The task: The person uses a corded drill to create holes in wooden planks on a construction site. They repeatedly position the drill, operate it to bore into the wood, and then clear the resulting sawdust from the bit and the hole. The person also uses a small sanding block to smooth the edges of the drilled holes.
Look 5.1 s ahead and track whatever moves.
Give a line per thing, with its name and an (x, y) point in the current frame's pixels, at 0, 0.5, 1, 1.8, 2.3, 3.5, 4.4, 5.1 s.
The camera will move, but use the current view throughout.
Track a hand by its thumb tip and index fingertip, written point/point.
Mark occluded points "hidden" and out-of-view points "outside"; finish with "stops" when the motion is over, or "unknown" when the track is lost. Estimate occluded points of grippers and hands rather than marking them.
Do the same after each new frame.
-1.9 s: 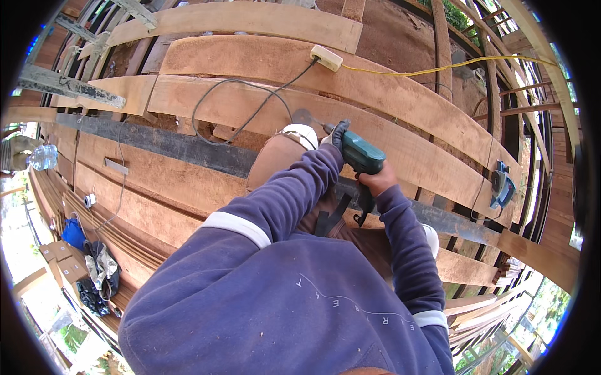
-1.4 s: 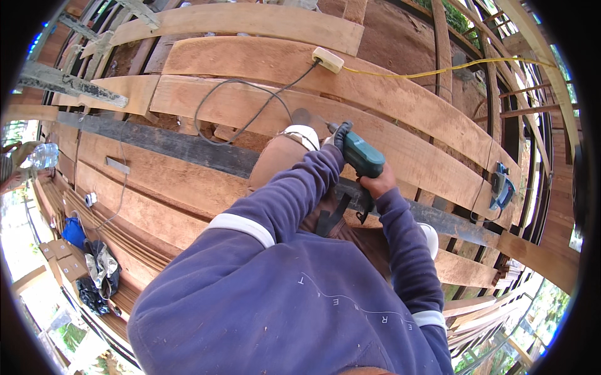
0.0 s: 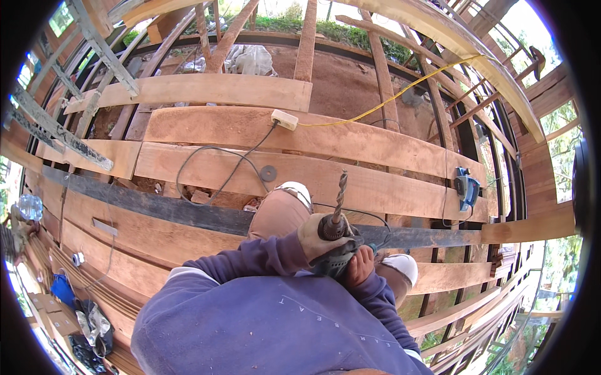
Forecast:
teal corded power drill: (336, 251) (350, 257) (355, 259) (347, 252) (338, 252) (329, 239) (349, 213) (368, 200)
left hand: (346, 243)/(351, 234) (355, 251)/(368, 232) (366, 265)/(371, 237) (361, 250)/(363, 238) (347, 256)/(349, 249) (339, 219)/(349, 217) (336, 176)/(345, 187) (279, 175)/(272, 159)
right hand: (344, 260)/(350, 253) (334, 256)/(333, 243) (334, 261)/(338, 243) (333, 258)/(346, 239) (351, 258)/(355, 249) (336, 259)/(346, 239) (358, 241)/(373, 213) (368, 214)/(376, 207)

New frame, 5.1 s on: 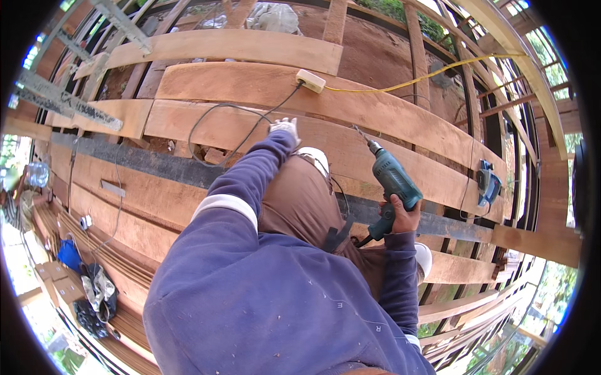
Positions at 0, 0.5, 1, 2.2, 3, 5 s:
teal corded power drill: (394, 180) (387, 183) (381, 178) (368, 172) (367, 172) (354, 181)
left hand: (300, 139)/(294, 121) (305, 141)/(312, 124) (342, 140)/(339, 140) (350, 144)/(356, 151) stops
right hand: (393, 195)/(401, 189) (387, 195)/(396, 190) (383, 190)/(391, 187) (366, 180)/(375, 178) (365, 180)/(375, 176) (365, 214)/(368, 186)

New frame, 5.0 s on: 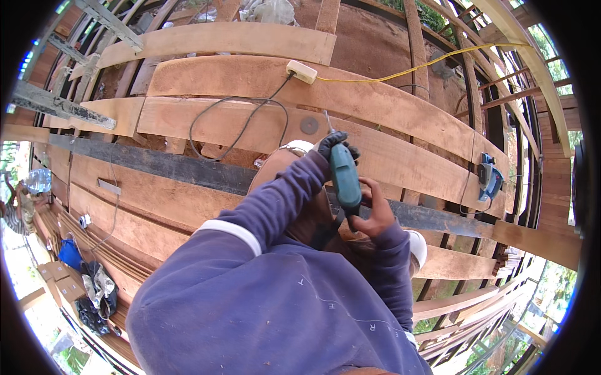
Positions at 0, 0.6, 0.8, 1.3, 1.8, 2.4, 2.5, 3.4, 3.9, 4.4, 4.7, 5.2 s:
teal corded power drill: (345, 176) (310, 241) (299, 265) (294, 305) (304, 295) (327, 294) (328, 295) (331, 282) (332, 286) (331, 287) stops
small grey and orange abrasive disc: (309, 125) (309, 125) (309, 125) (308, 142) (306, 174) (302, 307) (307, 311) (317, 310) (308, 311) (311, 314) (309, 307) (304, 303)
left hand: (343, 134)/(344, 143) (311, 214)/(307, 202) (300, 242)/(291, 230) (286, 291)/(274, 286) (300, 276)/(284, 269) (335, 281)/(320, 277) (336, 282)/(321, 279) (343, 273)/(313, 257) (343, 276)/(326, 273) (343, 276)/(324, 271) (339, 278)/(324, 277) (337, 277)/(322, 275)
right hand: (355, 211)/(359, 182) (325, 137)/(325, 126) (308, 131)/(308, 110) (310, 119)/(308, 112) (302, 151)/(285, 164) (314, 313)/(270, 289) (315, 316)/(275, 296) (321, 312)/(300, 308) (320, 310)/(295, 311) (324, 313)/(301, 317) (320, 306)/(297, 312) (318, 304)/(294, 312)

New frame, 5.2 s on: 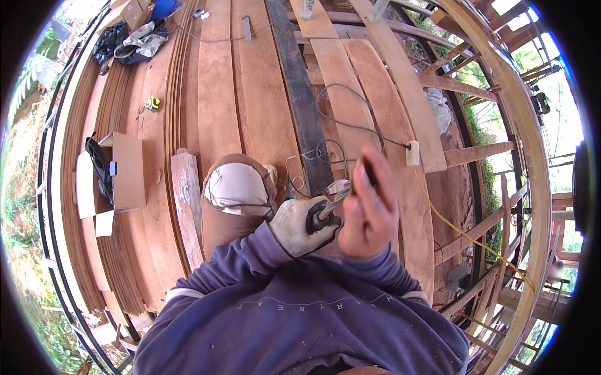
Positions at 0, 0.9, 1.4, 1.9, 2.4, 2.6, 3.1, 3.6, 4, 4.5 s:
small grey and orange abrasive disc: (364, 178) (354, 194) (352, 197) (356, 185) (356, 180) (361, 183) (358, 191) (357, 189) (361, 189) (358, 197)
left hand: (336, 226)/(327, 214) (320, 235)/(322, 204) (321, 226)/(330, 203) (335, 225)/(337, 209) (334, 223)/(344, 201) (335, 221)/(339, 210) (333, 221)/(336, 209) (336, 224)/(336, 215) (337, 229)/(337, 212) (338, 231)/(338, 212)
right hand: (346, 201)/(351, 174) (331, 212)/(351, 182) (330, 213)/(348, 184) (336, 206)/(345, 181) (342, 201)/(348, 179) (340, 204)/(344, 182) (335, 209)/(339, 189) (341, 206)/(345, 185) (346, 206)/(352, 185) (343, 217)/(341, 196)

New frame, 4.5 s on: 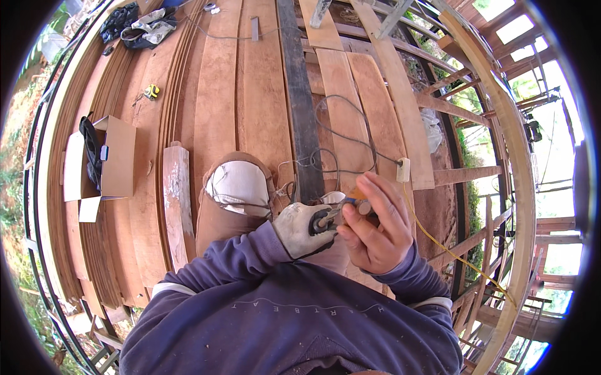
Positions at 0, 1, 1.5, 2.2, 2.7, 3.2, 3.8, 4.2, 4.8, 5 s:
teal corded power drill: (317, 232) (318, 232) (317, 232) (316, 232) (304, 234) (307, 241) (299, 242) (292, 244) stops
small grey and orange abrasive disc: (362, 203) (389, 197) (361, 207) (395, 186) (376, 191) (382, 204) (354, 216) (339, 220) (333, 223) (332, 225)
left hand: (335, 237)/(336, 219) (332, 234)/(330, 226) (332, 235)/(334, 218) (329, 236)/(328, 232) (325, 236)/(326, 221) (324, 231)/(333, 234) (317, 232)/(318, 232) (310, 230)/(329, 217) (297, 234)/(323, 219) (297, 234)/(321, 218)
right hand: (345, 222)/(348, 202) (366, 212)/(385, 180) (348, 221)/(353, 201) (385, 192)/(389, 171) (407, 188)/(369, 171) (383, 223)/(382, 185) (328, 235)/(353, 203) (315, 234)/(335, 210) (310, 238)/(330, 214) (308, 240)/(326, 215)

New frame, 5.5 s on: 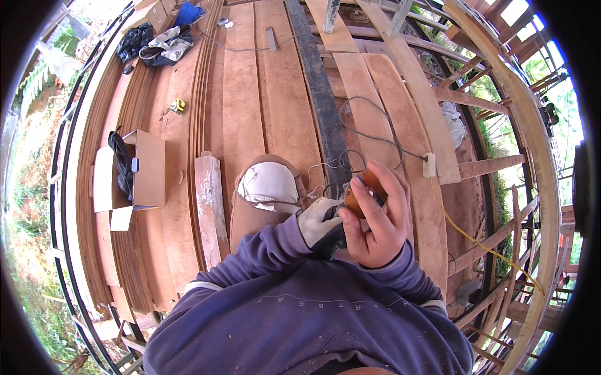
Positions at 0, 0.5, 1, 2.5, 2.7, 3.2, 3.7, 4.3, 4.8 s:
teal corded power drill: (329, 236) (338, 231) (342, 224) (340, 230) (340, 233) (341, 231) (345, 230) (351, 223) (352, 222)
small grey and orange abrasive disc: (364, 194) (365, 188) (362, 195) (368, 196) (373, 192) (372, 190) (383, 192) (379, 193) (373, 199)
left hand: (347, 220)/(358, 210) (350, 225)/(356, 210) (355, 214)/(361, 209) (348, 228)/(355, 212) (345, 231)/(355, 215) (350, 229)/(357, 215) (359, 218)/(356, 215) (363, 215)/(363, 207) (364, 216)/(364, 206)
right hand: (345, 208)/(356, 178) (345, 202)/(361, 174) (352, 206)/(359, 176) (350, 207)/(365, 177) (353, 202)/(368, 173) (357, 198)/(368, 169) (361, 205)/(377, 175) (366, 199)/(376, 171) (357, 209)/(369, 181)

